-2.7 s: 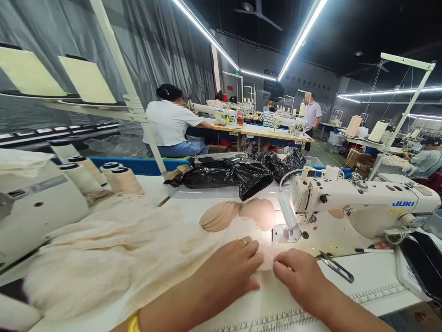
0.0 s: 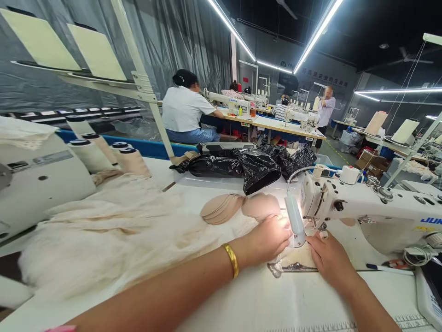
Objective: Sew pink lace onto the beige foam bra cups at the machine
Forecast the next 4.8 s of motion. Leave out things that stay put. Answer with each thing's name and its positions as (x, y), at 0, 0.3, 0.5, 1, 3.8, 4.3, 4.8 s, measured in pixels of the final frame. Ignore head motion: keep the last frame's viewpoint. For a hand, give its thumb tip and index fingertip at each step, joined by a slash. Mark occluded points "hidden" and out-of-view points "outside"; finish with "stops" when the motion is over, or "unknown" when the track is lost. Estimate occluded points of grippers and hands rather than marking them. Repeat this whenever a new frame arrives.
beige foam bra cup with pink lace: (294, 235) (285, 251) (259, 256) (273, 322) (287, 279) (288, 271) (289, 260)
right hand: (313, 246)/(305, 244) (298, 255)/(295, 254) (285, 265)/(291, 243) outside/(302, 273) (312, 250)/(296, 250) (306, 255)/(293, 260) (308, 265)/(296, 275)

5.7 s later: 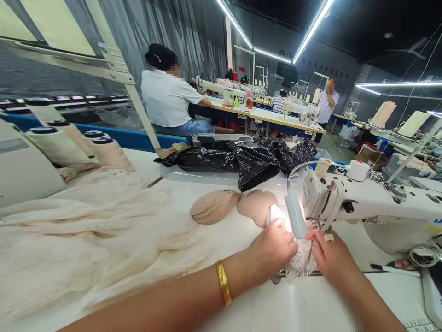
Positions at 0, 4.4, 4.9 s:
beige foam bra cup with pink lace: (296, 245) (286, 231) (282, 221)
left hand: (288, 247)/(287, 258) (279, 269)/(284, 272) unknown
right hand: (317, 240)/(308, 240) (313, 261)/(305, 268) (309, 251)/(297, 249)

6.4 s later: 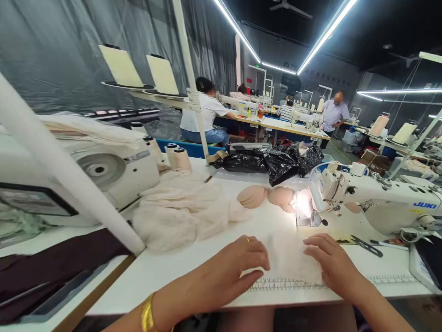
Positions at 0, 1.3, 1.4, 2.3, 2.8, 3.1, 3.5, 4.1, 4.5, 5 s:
pink lace piece: (290, 256) (285, 241) (285, 241) (305, 248) (307, 246) (299, 244) (281, 201) (294, 216) (281, 217) (283, 219)
beige foam bra cup: (282, 197) (284, 198) (285, 199) (286, 258) (291, 248) (288, 260) (289, 212) (291, 228) stops
left hand: (261, 264)/(267, 274) (278, 201)/(287, 192) (278, 200)/(285, 194) (283, 249)/(281, 247) (289, 240)/(285, 238) (302, 255)/(304, 238) (270, 214)/(274, 217) (284, 212)/(286, 216) (295, 235)/(297, 242) (300, 236)/(298, 242)
right hand: (326, 259)/(305, 254) (300, 238)/(300, 229) (301, 237)/(299, 227) (309, 230)/(303, 229) (306, 230)/(306, 230) (306, 239)/(305, 232) (309, 230)/(302, 220) (308, 238)/(311, 247) (312, 234)/(310, 246) (319, 232)/(310, 239)

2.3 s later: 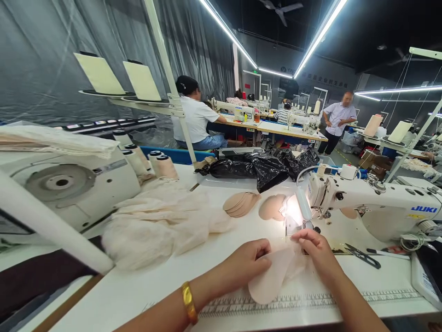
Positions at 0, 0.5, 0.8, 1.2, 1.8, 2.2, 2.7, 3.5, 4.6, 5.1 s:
pink lace piece: (294, 261) (295, 260) (284, 259) (267, 209) (284, 225) (270, 226) (272, 228) (272, 228) (277, 213) (277, 211)
beige foam bra cup: (271, 275) (277, 263) (270, 279) (275, 222) (280, 238) (276, 238) (277, 239) (277, 238) (282, 222) (283, 220)
left hand: (268, 264)/(266, 262) (274, 254)/(270, 252) (286, 273)/(291, 252) (255, 225)/(260, 228) (273, 221)/(275, 225) (284, 246)/(286, 254) (290, 247)/(287, 254) (294, 245)/(293, 250) (298, 229)/(296, 233) (295, 225)/(296, 231)
right hand: (298, 240)/(293, 239) (294, 242)/(295, 241) (293, 252)/(292, 244) (297, 242)/(288, 231) (299, 249)/(301, 259) (303, 244)/(301, 258) (311, 241)/(301, 250) (314, 244)/(300, 244) (313, 240)/(304, 240) (314, 240)/(303, 237)

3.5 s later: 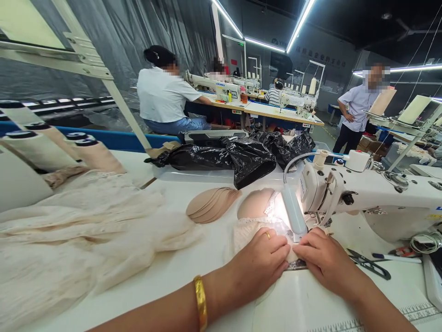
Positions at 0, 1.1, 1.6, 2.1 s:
pink lace piece: (256, 235) (264, 214) stops
beige foam bra cup: (262, 249) (270, 225) (271, 223) (268, 227)
left hand: (285, 258)/(283, 264) (290, 234)/(287, 239) (286, 229)/(288, 237) (284, 243)/(288, 254)
right hand: (310, 253)/(293, 255) (309, 247)/(298, 247) (310, 246)/(297, 243) (298, 243)/(296, 239)

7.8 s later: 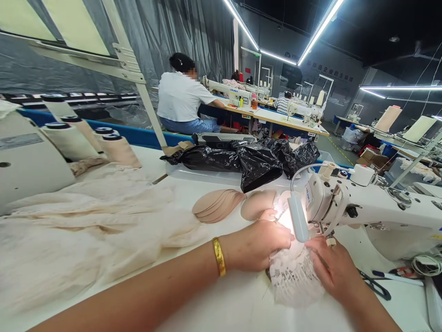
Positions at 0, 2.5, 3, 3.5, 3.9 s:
pink lace piece: (294, 272) (288, 227) (288, 227) (289, 232) (289, 235)
beige foam bra cup: (294, 260) (290, 231) (288, 231) (289, 236) (289, 240)
left hand: (279, 254)/(280, 258) (282, 245)/(280, 254) unknown
right hand: (314, 256)/(304, 249) (316, 244)/(311, 246) (316, 245)/(311, 241) (309, 266)/(300, 271) (312, 261)/(300, 266)

